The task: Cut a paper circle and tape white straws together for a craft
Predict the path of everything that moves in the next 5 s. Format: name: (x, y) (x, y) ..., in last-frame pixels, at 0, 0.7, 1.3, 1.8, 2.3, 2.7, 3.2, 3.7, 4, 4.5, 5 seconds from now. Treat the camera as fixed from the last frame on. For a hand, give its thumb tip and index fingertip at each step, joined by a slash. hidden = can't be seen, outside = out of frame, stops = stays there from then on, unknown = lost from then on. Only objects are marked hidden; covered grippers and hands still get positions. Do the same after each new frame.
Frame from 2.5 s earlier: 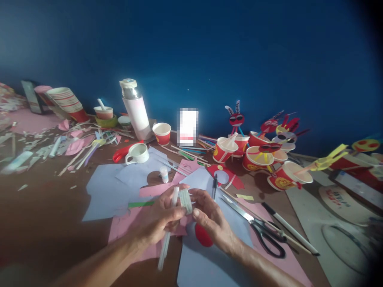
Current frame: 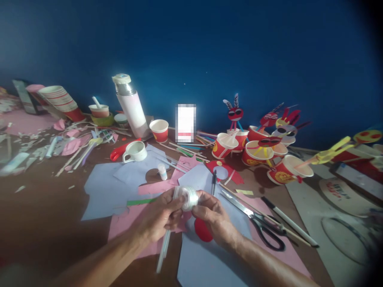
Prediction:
left hand: (186, 195)/(186, 201) (187, 196)/(185, 202) (186, 196)/(184, 202) (180, 195)/(179, 197) (183, 202)/(178, 208) (181, 202)/(178, 211) (182, 208)/(177, 209) (185, 204)/(181, 206) (186, 204)/(178, 209) (183, 206)/(174, 209) (184, 203)/(172, 211)
right hand: (194, 208)/(191, 202) (196, 205)/(195, 205) (195, 215)/(193, 205) (201, 201)/(196, 200) (197, 196)/(189, 186) (198, 202)/(187, 190) (199, 199)/(188, 188) (199, 197)/(193, 190) (198, 197)/(193, 193) (198, 197)/(194, 193) (194, 195)/(191, 197)

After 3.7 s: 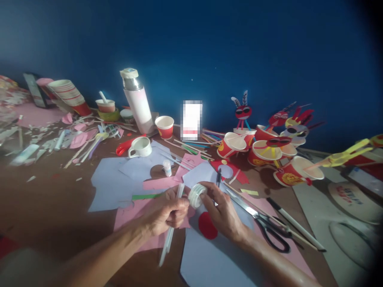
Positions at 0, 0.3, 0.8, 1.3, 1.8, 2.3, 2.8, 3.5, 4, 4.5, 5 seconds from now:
roll of clear tape: (197, 195) (196, 195) (196, 195) (195, 195) (199, 200) (190, 201) (194, 202) (193, 199) (193, 200) (195, 203) (190, 196)
bunch of white straws: (171, 226) (170, 226) (170, 227) (171, 225) (172, 223) (169, 225) (169, 228) (171, 230) (170, 232) (170, 231) (170, 234)
left hand: (191, 201)/(186, 202) (191, 201)/(183, 205) (188, 202)/(179, 205) (189, 199)/(177, 207) (189, 197)/(192, 188) (194, 201)/(189, 197) (199, 203)/(194, 200) (196, 197)/(193, 203) (197, 198)/(191, 208) (197, 202)/(191, 207) (193, 193)/(190, 206)
right hand: (204, 194)/(198, 188) (202, 195)/(198, 190) (202, 195)/(198, 190) (199, 193)/(196, 194) (198, 197)/(199, 214) (204, 192)/(199, 197) (198, 206)/(199, 210) (200, 205)/(196, 202) (198, 206)/(201, 204) (202, 209)/(203, 205) (198, 204)/(195, 198)

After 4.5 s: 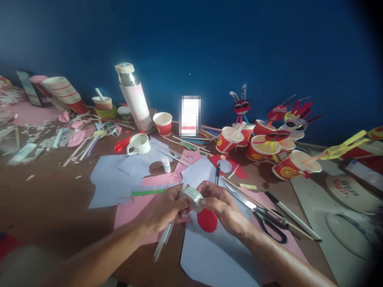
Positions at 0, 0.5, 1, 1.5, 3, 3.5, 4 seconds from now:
roll of clear tape: (193, 198) (189, 191) (192, 193) (194, 193) (195, 196) stops
left hand: (196, 197)/(190, 202) (192, 188)/(189, 201) (193, 192)/(188, 196) (194, 191)/(190, 199) (195, 195)/(192, 201) stops
right hand: (201, 202)/(201, 199) (196, 199)/(193, 193) (198, 197)/(197, 193) (202, 200)/(198, 194) (203, 198)/(202, 198) stops

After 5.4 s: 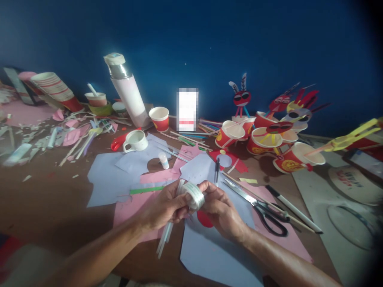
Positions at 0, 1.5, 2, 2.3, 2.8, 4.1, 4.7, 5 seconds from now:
roll of clear tape: (193, 195) (194, 195) (192, 194) (188, 186) (189, 189) (189, 189) (188, 186) (197, 191)
left hand: (193, 194)/(189, 197) (193, 195)/(189, 196) (192, 192)/(189, 194) (187, 185)/(184, 191) (189, 188)/(186, 192) (188, 187)/(184, 196) (186, 183)/(179, 198) (188, 184)/(188, 193)
right hand: (203, 209)/(200, 197) (199, 205)/(200, 196) (201, 204)/(198, 193) (202, 193)/(201, 190) (205, 192)/(204, 197) (205, 192)/(200, 194) (203, 202)/(196, 204) (211, 184)/(208, 186)

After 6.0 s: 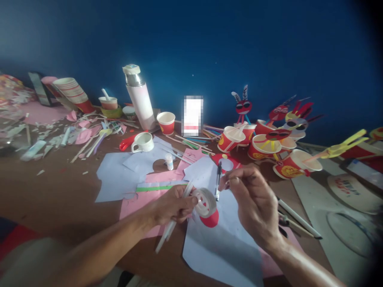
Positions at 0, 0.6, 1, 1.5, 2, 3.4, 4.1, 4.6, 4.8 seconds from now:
roll of clear tape: (205, 203) (205, 198) (207, 192) (207, 211) (205, 224) (207, 188) (201, 188) (193, 196) (194, 194)
bunch of white straws: (174, 218) (173, 221) (173, 213) (174, 211) (180, 209) (184, 180) (174, 181) (170, 187) (171, 189)
black-handled scissors: (281, 225) (281, 225) (281, 225) (281, 225) (281, 225) (281, 225) (259, 208) (254, 206) (254, 207)
left hand: (201, 198)/(193, 204) (200, 199)/(189, 207) (198, 190)/(196, 183) (203, 205)/(199, 194) (205, 207)/(198, 211) (208, 168)/(204, 177) (199, 167)/(196, 175) (198, 174)/(195, 183) (199, 177)/(196, 184)
right hand: (233, 178)/(230, 181) (246, 174)/(242, 176) (232, 182)/(229, 185) (221, 196)/(217, 198) (218, 202)/(215, 202) (198, 202)/(201, 174) (275, 221)/(261, 212) (274, 218)/(260, 209) (273, 216)/(261, 211)

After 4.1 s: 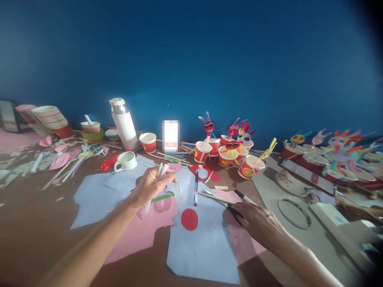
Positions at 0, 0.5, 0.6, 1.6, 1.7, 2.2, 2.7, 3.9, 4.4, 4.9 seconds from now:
roll of clear tape: (178, 191) (171, 199) (171, 198) (176, 209) (176, 208) (177, 210) (175, 206) stops
bunch of white straws: (156, 188) (153, 194) (153, 197) (156, 202) (158, 201) (161, 199) (159, 195) (162, 195) (161, 195) (160, 192)
black-handled scissors: (228, 206) (225, 206) (225, 206) (236, 207) (238, 204) (225, 217) (205, 202) (201, 204) (203, 205) (215, 200)
left hand: (175, 174)/(174, 182) (174, 180)/(174, 188) (175, 182)/(175, 189) (182, 187)/(179, 197) (181, 187)/(179, 196) (181, 187)/(180, 198) (180, 184)/(179, 195) (181, 186)/(181, 196) (181, 183)/(179, 194) (177, 177)/(175, 187)
right hand: (242, 215)/(232, 210) (242, 213)/(232, 208) (241, 212)/(233, 210) (241, 218)/(234, 215) (241, 215)/(235, 210) (237, 226)/(225, 212) (220, 209)/(209, 199) (212, 212)/(206, 204) (213, 211)/(207, 203) (228, 209)/(219, 197)

